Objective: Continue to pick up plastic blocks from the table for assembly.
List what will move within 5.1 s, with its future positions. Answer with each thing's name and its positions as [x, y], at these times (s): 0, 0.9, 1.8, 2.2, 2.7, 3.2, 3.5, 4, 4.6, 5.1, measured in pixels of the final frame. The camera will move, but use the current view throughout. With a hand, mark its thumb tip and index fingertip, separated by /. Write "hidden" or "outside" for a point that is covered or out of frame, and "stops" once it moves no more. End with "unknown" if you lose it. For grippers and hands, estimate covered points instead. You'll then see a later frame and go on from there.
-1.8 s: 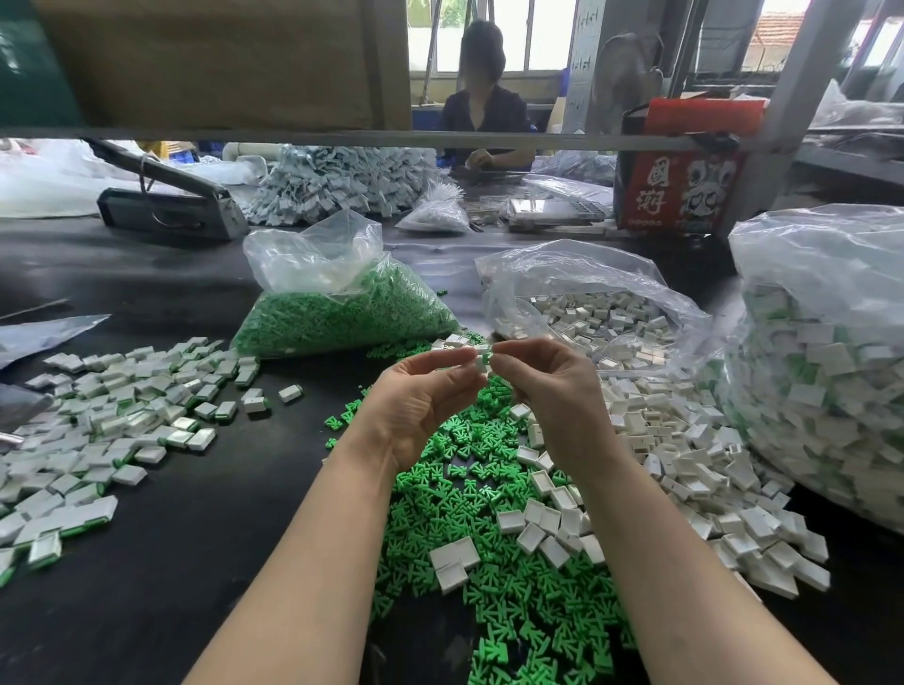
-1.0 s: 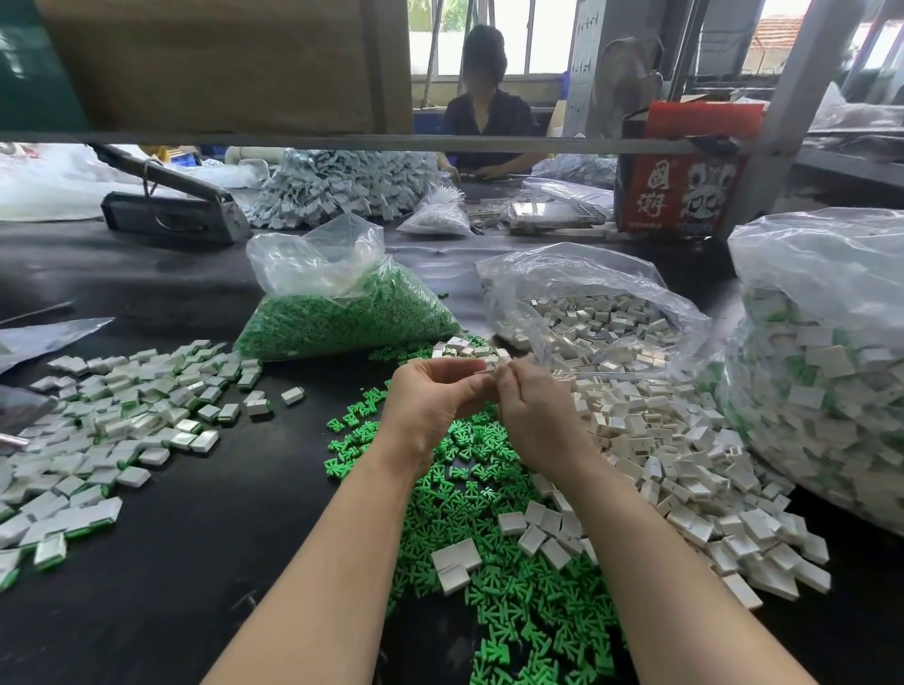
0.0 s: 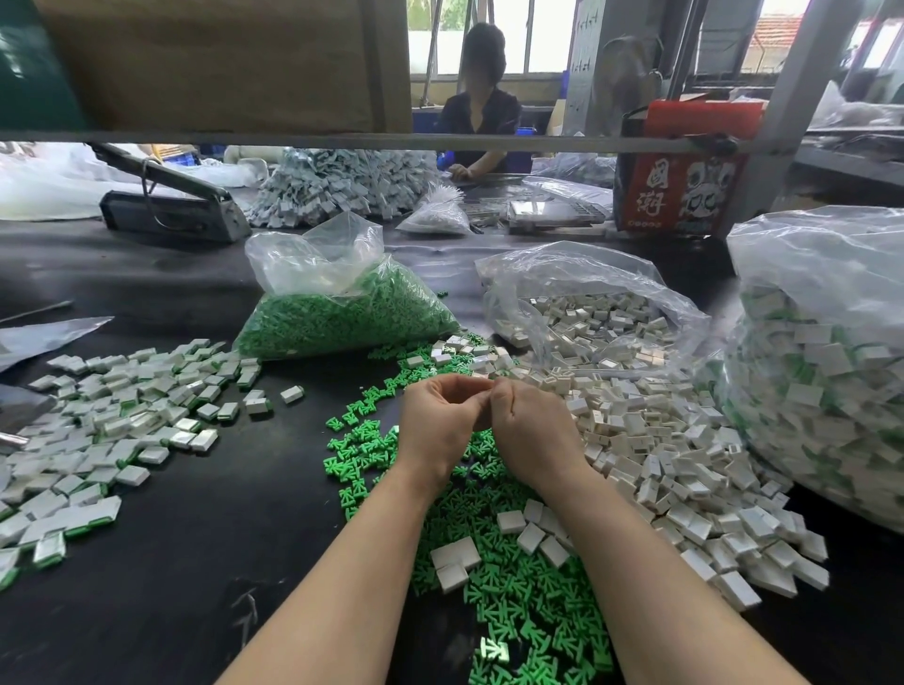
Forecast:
left hand: [498, 393]/[498, 389] [498, 391]/[491, 396] [482, 384]/[484, 386] [480, 382]/[472, 411] [490, 392]/[477, 432] [489, 398]/[488, 425] [498, 399]/[504, 418] [491, 398]/[478, 423] [469, 371]/[458, 397] [480, 376]/[467, 402]
right hand: [498, 373]/[490, 400] [487, 373]/[486, 404] [491, 375]/[506, 410] [490, 374]/[500, 413] [491, 387]/[502, 422] [488, 370]/[491, 432] [490, 373]/[494, 430] [490, 373]/[487, 424] [495, 364]/[492, 365] [493, 366]/[492, 365]

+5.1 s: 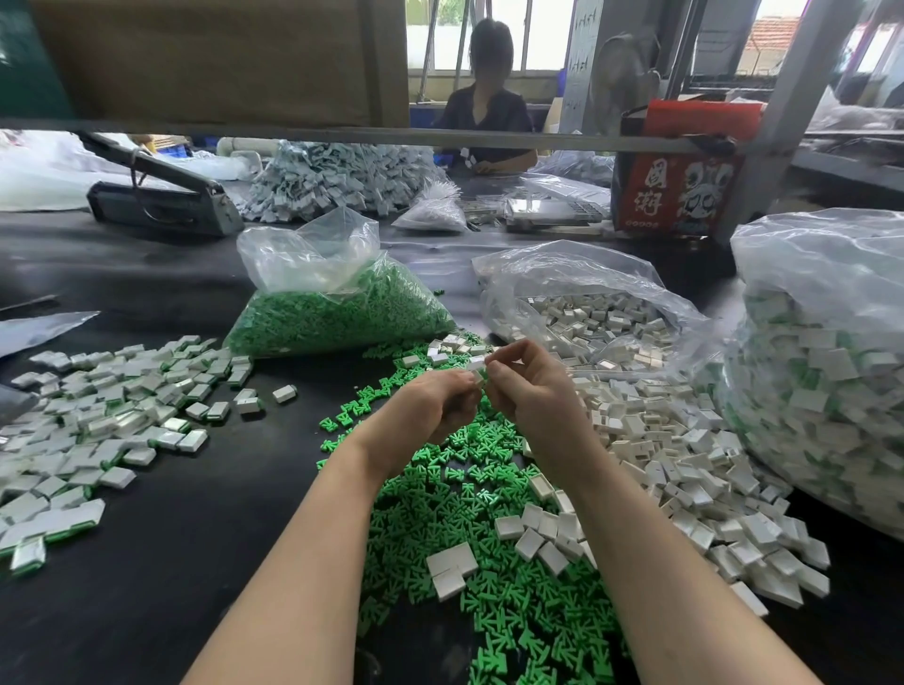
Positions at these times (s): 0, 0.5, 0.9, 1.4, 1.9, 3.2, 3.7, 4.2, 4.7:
left hand: [478, 377]/[464, 403] [480, 379]/[499, 404] [485, 384]/[494, 412] [484, 383]/[491, 413] [485, 392]/[503, 421] [500, 401]/[497, 427] [487, 386]/[503, 404] [501, 362]/[527, 361] [502, 361]/[520, 360]
right hand: [491, 367]/[490, 366] [488, 373]/[483, 379] [487, 370]/[479, 399] [488, 368]/[487, 417] [484, 367]/[485, 427] [486, 381]/[489, 437] [514, 354]/[501, 404] [518, 332]/[458, 383] [510, 338]/[485, 388]

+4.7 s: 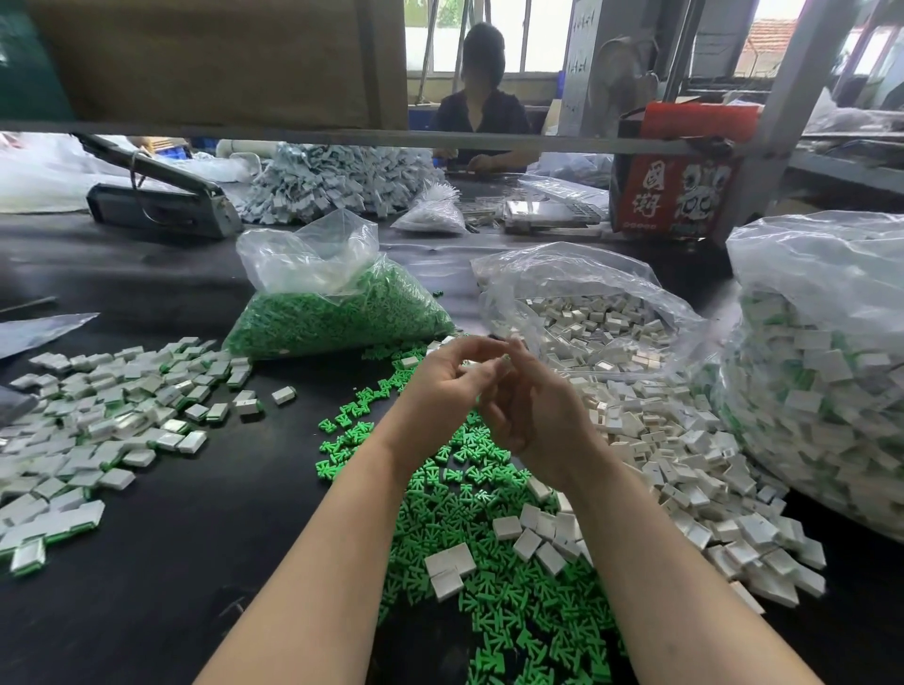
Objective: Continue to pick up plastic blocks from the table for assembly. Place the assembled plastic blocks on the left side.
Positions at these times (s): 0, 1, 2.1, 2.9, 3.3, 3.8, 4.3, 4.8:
white plastic block: hidden hidden [292, 375] [235, 413] stops
white plastic block: hidden hidden hidden hidden [464, 377] [453, 362] [441, 350] [455, 347]
small green plastic clip: hidden hidden hidden hidden hidden hidden [477, 387] [482, 342]
left hand: [500, 362]/[518, 361] [508, 361]/[504, 361] [300, 377]/[298, 362] [412, 354]/[414, 358] [468, 381]/[472, 369] [453, 363]/[463, 346] [450, 350]/[459, 331] [451, 352]/[457, 342]
right hand: [508, 339]/[483, 389] [487, 360]/[468, 372] [498, 377]/[492, 392] [517, 431]/[520, 427] [467, 406]/[474, 380] [454, 451]/[453, 433] [481, 390]/[478, 395] [490, 352]/[489, 339]

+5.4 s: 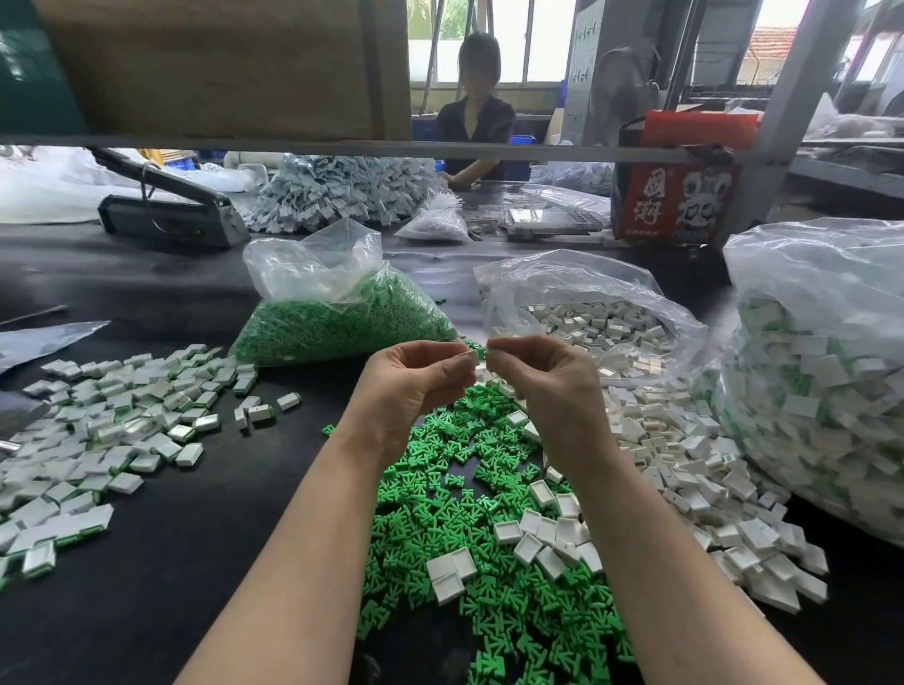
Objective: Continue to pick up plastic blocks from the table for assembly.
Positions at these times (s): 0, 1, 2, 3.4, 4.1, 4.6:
white plastic block: [470, 359] [487, 367] hidden hidden [498, 362] hidden
small green plastic clip: [482, 350] [484, 375] hidden hidden hidden [486, 390]
left hand: [472, 363]/[473, 353] [483, 378]/[486, 368] [484, 399]/[502, 425] [481, 399]/[483, 418] [476, 395]/[465, 414] [481, 396]/[469, 420]
right hand: [490, 358]/[489, 345] [488, 368]/[486, 403] [486, 381]/[490, 439] [489, 385]/[487, 425] [492, 372]/[492, 405] [488, 377]/[494, 416]

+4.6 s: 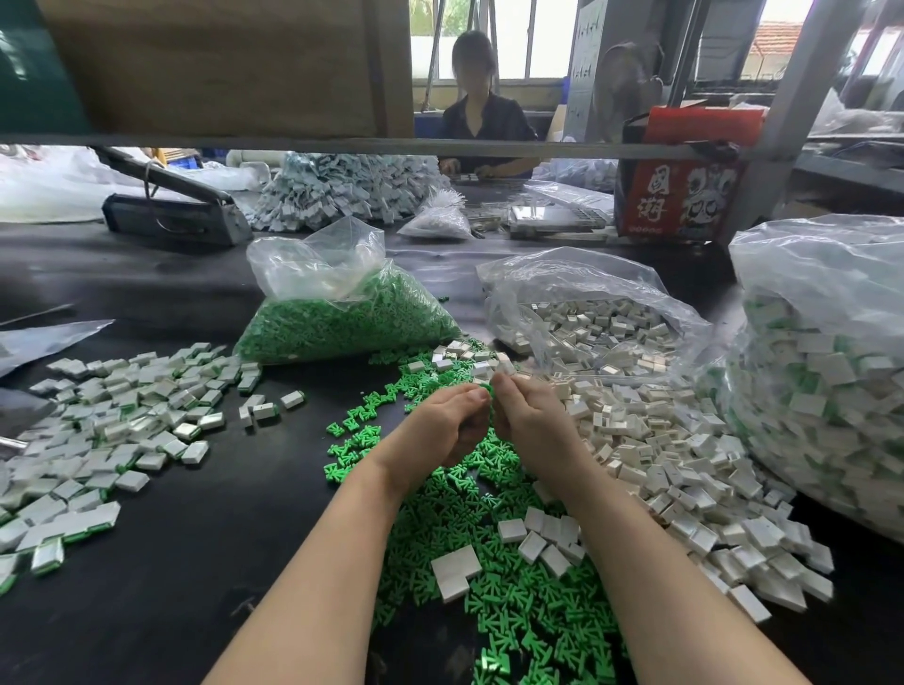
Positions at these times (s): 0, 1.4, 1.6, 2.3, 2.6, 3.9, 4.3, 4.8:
white plastic block: hidden hidden hidden hidden hidden hidden [495, 369] [412, 369]
small green plastic clip: [490, 388] [495, 369] [498, 369] hidden hidden hidden hidden hidden
left hand: [485, 394]/[474, 418] [493, 376]/[504, 367] [496, 372]/[508, 365] [495, 371]/[497, 380] [491, 369]/[494, 381] [510, 372]/[503, 386] [491, 364]/[501, 372] [420, 360]/[407, 353]
right hand: [492, 375]/[499, 414] [505, 348]/[456, 403] [502, 351]/[472, 398] [491, 353]/[458, 402] [488, 356]/[459, 404] [485, 371]/[471, 408] [503, 360]/[482, 385] [507, 358]/[502, 390]

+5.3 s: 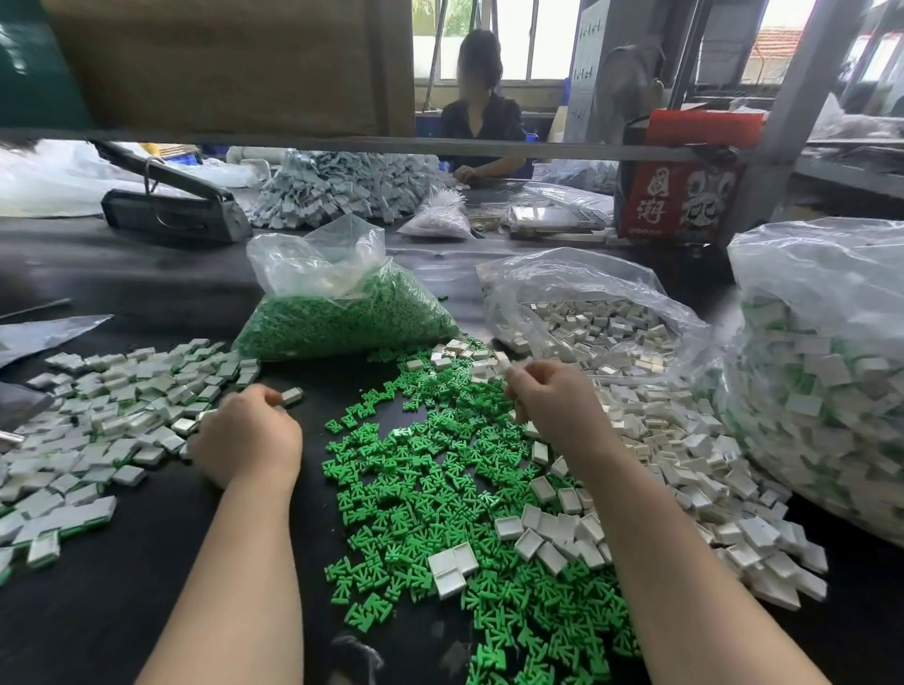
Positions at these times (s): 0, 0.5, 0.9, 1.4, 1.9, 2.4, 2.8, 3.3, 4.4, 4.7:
white plastic block: [327, 394] [253, 419] stops
white plastic block: hidden hidden hidden [457, 362] [453, 349] [454, 350] [464, 356] [489, 361] [486, 376] hidden
left hand: [268, 407]/[274, 398] [380, 370]/[387, 366] [514, 374]/[511, 386] [461, 362]/[460, 345] [452, 351]/[465, 354] [453, 356]/[463, 355] [471, 355]/[474, 362] [493, 363]/[491, 367] [488, 380]/[489, 417] [487, 389]/[508, 416]
right hand: [507, 371]/[505, 402] [536, 416]/[535, 420] [493, 380]/[495, 357] [477, 436]/[472, 422] [476, 419]/[469, 416] [488, 375]/[486, 353] [503, 355]/[508, 352] [506, 352]/[510, 351] [495, 365]/[494, 391] [492, 363]/[485, 399]

